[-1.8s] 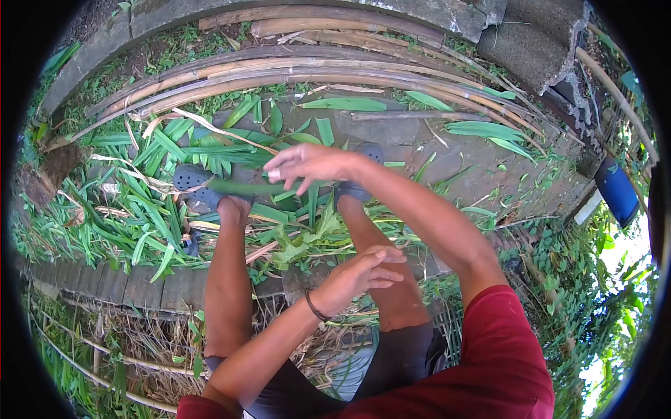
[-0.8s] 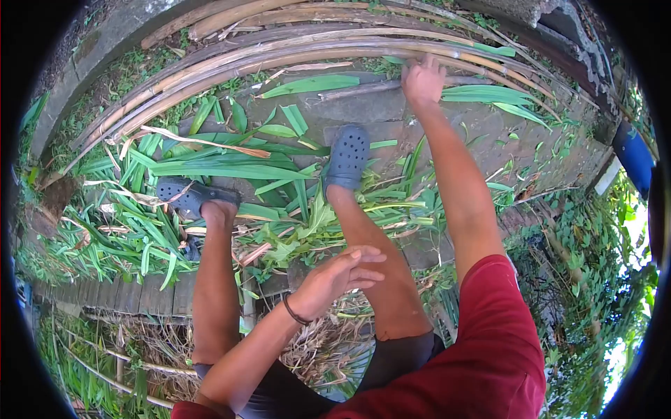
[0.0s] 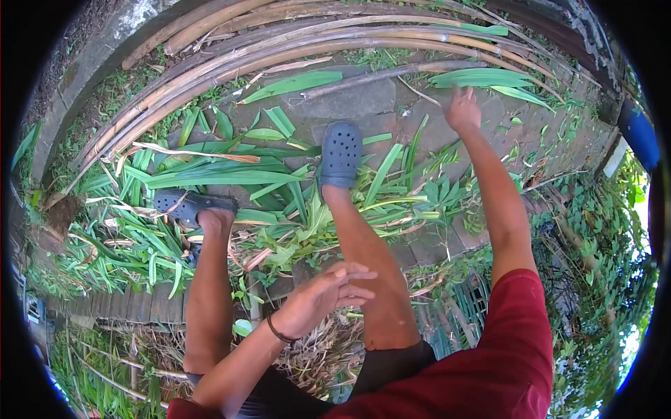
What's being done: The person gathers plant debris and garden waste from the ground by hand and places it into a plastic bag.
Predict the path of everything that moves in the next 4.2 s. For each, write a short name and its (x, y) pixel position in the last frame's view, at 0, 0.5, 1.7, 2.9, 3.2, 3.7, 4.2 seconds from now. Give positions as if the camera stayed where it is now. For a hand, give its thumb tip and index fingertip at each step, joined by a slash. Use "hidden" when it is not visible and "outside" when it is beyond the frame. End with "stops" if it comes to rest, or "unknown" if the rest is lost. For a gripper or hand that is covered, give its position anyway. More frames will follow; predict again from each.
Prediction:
bunch of green leaves: (482, 79) (484, 111) hidden hidden hidden hidden hidden
wooden stick: (393, 72) (393, 72) (394, 82) (566, 408) (540, 400) outside outside
left hand: (339, 268)/(366, 268) (334, 266)/(358, 266) (321, 281)/(349, 279) outside outside outside outside
right hand: (444, 104)/(453, 86) (440, 98)/(443, 94) (377, 78)/(373, 89) outside/(541, 418) (528, 411)/(521, 412) outside outside

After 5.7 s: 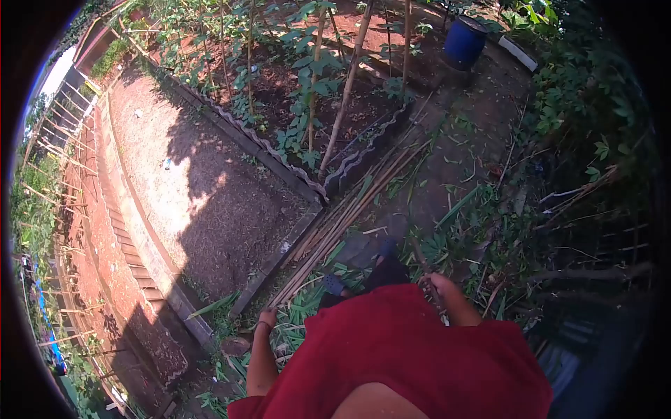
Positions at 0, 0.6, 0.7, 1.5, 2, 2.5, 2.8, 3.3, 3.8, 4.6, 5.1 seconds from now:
wooden stick: (425, 270) (466, 240) (478, 242) (485, 191) (494, 141) (485, 110) (481, 109) (451, 117) (459, 124) (448, 138) (445, 151)
long pointed green leaf: hidden hidden hidden hidden (433, 142) (433, 142) (433, 142) (433, 142) (433, 142) (426, 190) (425, 201)
left hand: (279, 309)/(279, 311) (360, 283)/(353, 286) (366, 278)/(356, 280) (391, 213)/(389, 216) (415, 163)/(413, 169) (456, 191)/(451, 197) (470, 158)/(468, 163) (472, 170)/(472, 173) (476, 160)/(476, 163) (439, 167)/(430, 169) (420, 168)/(410, 162)
right hand: (424, 274)/(423, 278) (467, 246)/(466, 251) (477, 244)/(477, 249) (489, 197)/(488, 201) (500, 143)/(498, 148) (491, 112)/(492, 115) (482, 112)/(485, 114) (457, 122)/(455, 118) (464, 130)/(461, 126) (453, 141)/(452, 141) (451, 155)/(451, 157)

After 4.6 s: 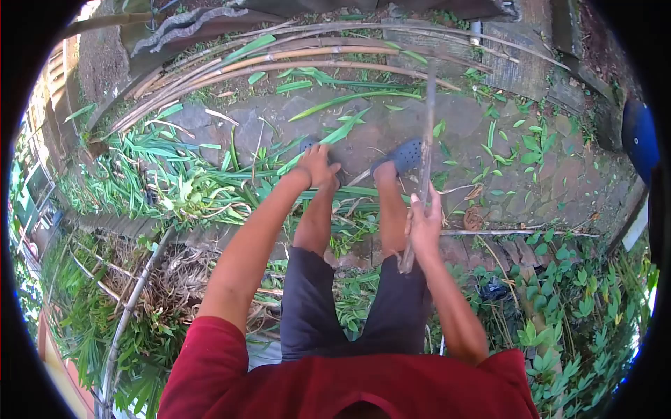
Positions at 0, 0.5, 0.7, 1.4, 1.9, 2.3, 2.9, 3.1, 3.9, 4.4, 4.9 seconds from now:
wooden stick: (426, 168) (404, 158) (398, 158) (397, 150) (399, 146) (397, 129) (386, 136) (378, 134) (366, 137) (358, 131) (298, 66)
broad pale green leaf: (248, 48) (248, 48) (248, 48) (248, 48) (248, 48) (248, 48) (258, 42) (257, 24) (207, 140) stops
short green leaf piece: (294, 87) (294, 87) (294, 87) (294, 87) (294, 87) (294, 87) (294, 87) (294, 87) (300, 86) (291, 138) hidden
left hand: (337, 168)/(327, 145) (367, 102)/(364, 76) (367, 97)/(364, 84) (319, 71)/(308, 62) (329, 55)/(329, 61) (256, 36)/(253, 34) (261, 44)/(255, 40) (261, 32)/(254, 31) (297, 89)/(292, 82) (288, 138)/(284, 137) (366, 164)/(369, 163)
right hand: (411, 196)/(423, 181) (385, 190)/(391, 181) (384, 188)/(388, 181) (387, 179)/(384, 177) (393, 174)/(391, 168) (392, 169)/(390, 162) (382, 174)/(381, 169) (374, 170)/(373, 166) (368, 165)/(364, 161) (365, 164)/(362, 158) (354, 100)/(350, 79)

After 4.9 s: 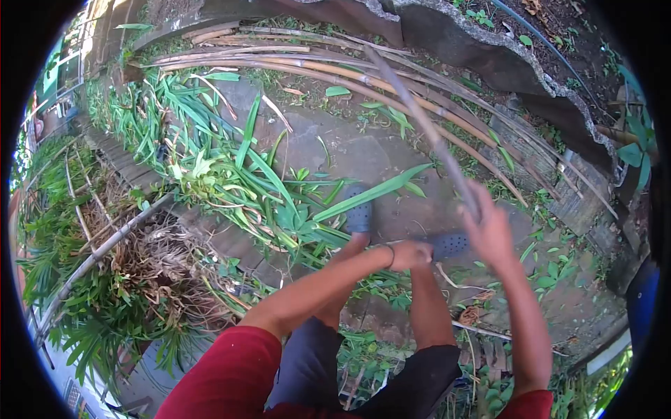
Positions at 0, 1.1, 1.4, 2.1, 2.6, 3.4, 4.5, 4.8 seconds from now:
wooden stick: (432, 136) (345, 153) (344, 143) (412, 87) hidden hidden hidden hidden
long split bamboo strip: hidden hidden hidden hidden hidden (326, 68) (331, 113) (316, 107)
left hand: (425, 261)/(424, 258) (371, 201)/(372, 194) (361, 194)/(360, 187) (453, 308)/(458, 307) (457, 310)/(458, 313) (465, 305)/(466, 310) stops
right hand: (465, 209)/(472, 181) (384, 190)/(393, 177) (378, 204)/(386, 190) (485, 137)/(490, 120) (470, 129)/(472, 115) (475, 133)/(479, 127) (433, 147)/(449, 163) (422, 173)/(450, 175)

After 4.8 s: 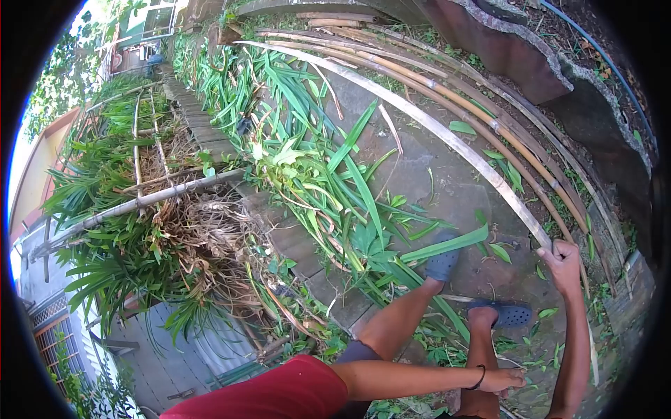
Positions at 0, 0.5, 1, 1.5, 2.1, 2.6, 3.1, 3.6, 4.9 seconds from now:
long split bamboo strip: (453, 141) (451, 124) (458, 61) (446, 62) (512, 114) (458, 72) hidden hidden hidden
left hand: (524, 381)/(521, 386) (528, 376)/(526, 382) (526, 384)/(522, 390) (531, 376)/(527, 386) (521, 377)/(519, 387) (529, 370)/(532, 377) (532, 370)/(536, 371) (499, 349)/(505, 341) outside
right hand: (540, 250)/(563, 261) (562, 252)/(583, 263) (542, 147)/(571, 162) (515, 120)/(520, 114) (556, 148)/(557, 130) (566, 164)/(562, 142) (567, 174)/(570, 157) (533, 301)/(533, 298) unknown

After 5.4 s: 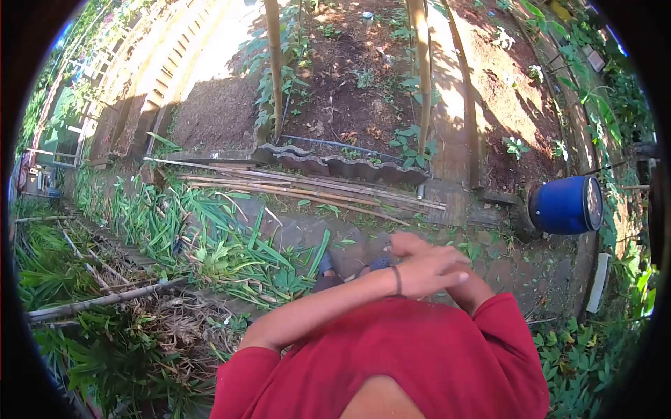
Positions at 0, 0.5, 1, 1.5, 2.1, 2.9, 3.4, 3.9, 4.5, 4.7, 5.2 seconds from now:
left hand: (458, 279)/(463, 264) (457, 339)/(465, 362) outside outside (273, 403)/(284, 403) (301, 266)/(296, 258) (313, 278)/(309, 274) (288, 271)/(289, 271) (295, 246)/(297, 247) (320, 240)/(322, 242) (349, 235)/(351, 236)
right hand: (387, 251)/(393, 242) (365, 240)/(371, 229) (363, 195)/(370, 187) (274, 208)/(269, 200) (277, 232)/(278, 221) (399, 251)/(406, 248) (393, 203)/(398, 200) (355, 182)/(363, 180) (355, 138)/(361, 138) (355, 134)/(360, 134) (361, 145)/(359, 139)

